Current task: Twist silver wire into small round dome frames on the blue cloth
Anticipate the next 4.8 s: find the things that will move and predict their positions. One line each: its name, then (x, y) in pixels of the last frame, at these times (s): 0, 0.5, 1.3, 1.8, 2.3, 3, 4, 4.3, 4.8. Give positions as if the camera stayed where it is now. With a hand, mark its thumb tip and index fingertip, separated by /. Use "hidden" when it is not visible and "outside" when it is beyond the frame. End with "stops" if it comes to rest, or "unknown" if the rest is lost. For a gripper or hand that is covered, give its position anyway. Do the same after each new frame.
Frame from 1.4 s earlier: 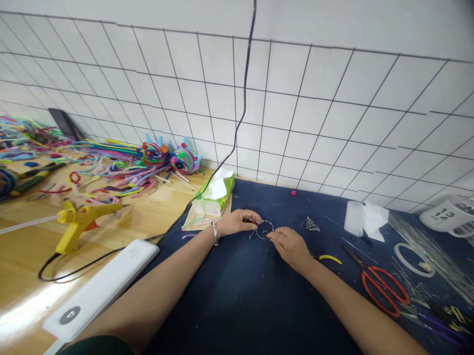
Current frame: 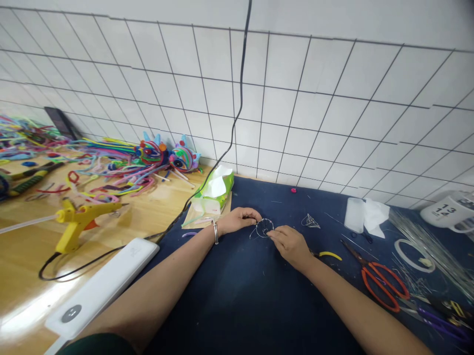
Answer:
left hand: (256, 223)/(261, 220) (257, 223)/(260, 222) (253, 237)/(261, 224) (260, 235)/(263, 223) (259, 229)/(260, 225) (260, 222)/(258, 222) (258, 223)/(257, 223) (258, 224)/(258, 223) (262, 222)/(261, 223)
right hand: (275, 238)/(269, 234) (275, 238)/(269, 234) (277, 241)/(270, 236) (278, 239)/(271, 235) (281, 238)/(272, 233) (279, 235)/(272, 225) (278, 232)/(272, 228) (277, 233)/(272, 231) (277, 231)/(280, 239)

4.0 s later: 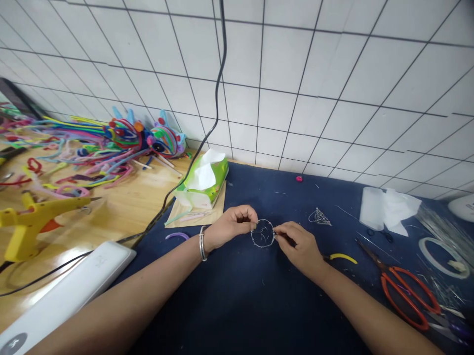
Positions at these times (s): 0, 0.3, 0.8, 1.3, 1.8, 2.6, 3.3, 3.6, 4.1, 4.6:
round silver wire dome frame: (263, 234) (264, 234) (269, 238) (273, 230) (272, 229) (269, 228) (272, 241) (275, 238) (282, 230) (278, 231)
left hand: (256, 226)/(256, 225) (256, 226)/(257, 225) (262, 226)/(260, 226) (266, 230)/(261, 236) (265, 225)/(262, 231) (262, 221)/(261, 227) (266, 230)/(266, 234) (266, 225)/(264, 230) (269, 231)/(267, 240) (269, 233)/(266, 242)
right hand: (282, 236)/(274, 232) (281, 238)/(274, 235) (281, 236)/(284, 245) (285, 229)/(287, 240) (285, 231)/(287, 241) (281, 236)/(284, 245) (277, 254)/(269, 226) (277, 248)/(273, 233) (281, 238)/(281, 224) (280, 239)/(279, 223)

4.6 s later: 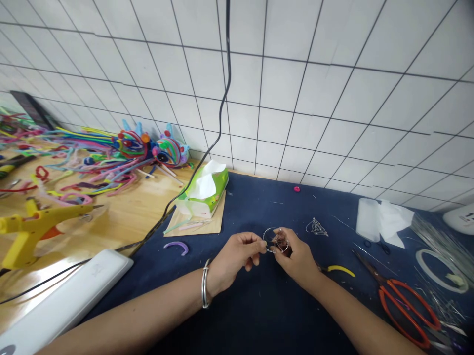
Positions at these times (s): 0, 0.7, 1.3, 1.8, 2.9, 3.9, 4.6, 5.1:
round silver wire dome frame: (275, 241) (267, 235) (273, 247) (270, 246) (275, 247) (267, 241) stops
left hand: (266, 242)/(263, 251) (258, 239)/(256, 238) (262, 243)/(260, 244) (261, 242)/(258, 241) (268, 251)/(268, 237) (259, 238)/(263, 229) (258, 240)/(262, 233) (259, 240)/(262, 234)
right hand: (277, 249)/(276, 232) (273, 250)/(274, 230) (276, 249)/(268, 243) (277, 251)/(272, 241) (274, 259)/(277, 254) (284, 243)/(281, 240) (287, 238)/(286, 237) (288, 238)/(286, 230)

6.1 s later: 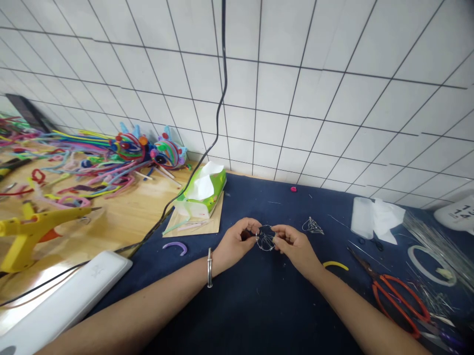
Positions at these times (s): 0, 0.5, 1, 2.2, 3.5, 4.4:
round silver wire dome frame: (266, 239) (264, 238) (263, 238) (267, 228) stops
silver wire dome frame: (313, 226) (313, 226) (313, 226) (313, 226) (308, 250) (311, 254)
left hand: (256, 238)/(260, 229) (253, 236)/(259, 228) (258, 233)/(260, 225) (248, 221)/(250, 216) (304, 249)/(303, 252) (312, 269)/(324, 261)
right hand: (277, 240)/(273, 230) (277, 240)/(274, 230) (275, 240)/(272, 230) (334, 217)/(330, 217) (322, 253)/(323, 236) (320, 258)/(322, 260)

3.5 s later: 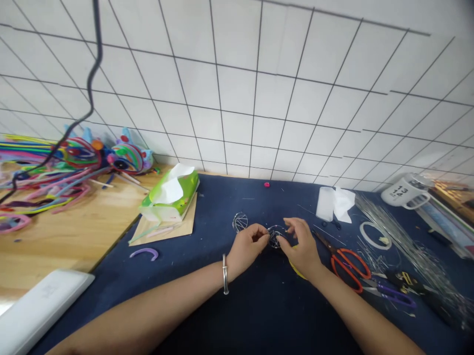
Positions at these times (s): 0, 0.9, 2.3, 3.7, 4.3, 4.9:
silver wire dome frame: (276, 237) (278, 240) (279, 244) (278, 249) (276, 243) (273, 245)
left hand: (269, 236)/(269, 238) (274, 251)/(284, 243) (275, 247)/(272, 246) (274, 247)/(274, 242) (271, 245)/(269, 239) (269, 241)/(268, 239)
right hand: (285, 237)/(285, 222) (283, 242)/(285, 243) (286, 240)/(280, 232) (284, 240)/(284, 243) (284, 238)/(283, 237) (284, 241)/(280, 240)

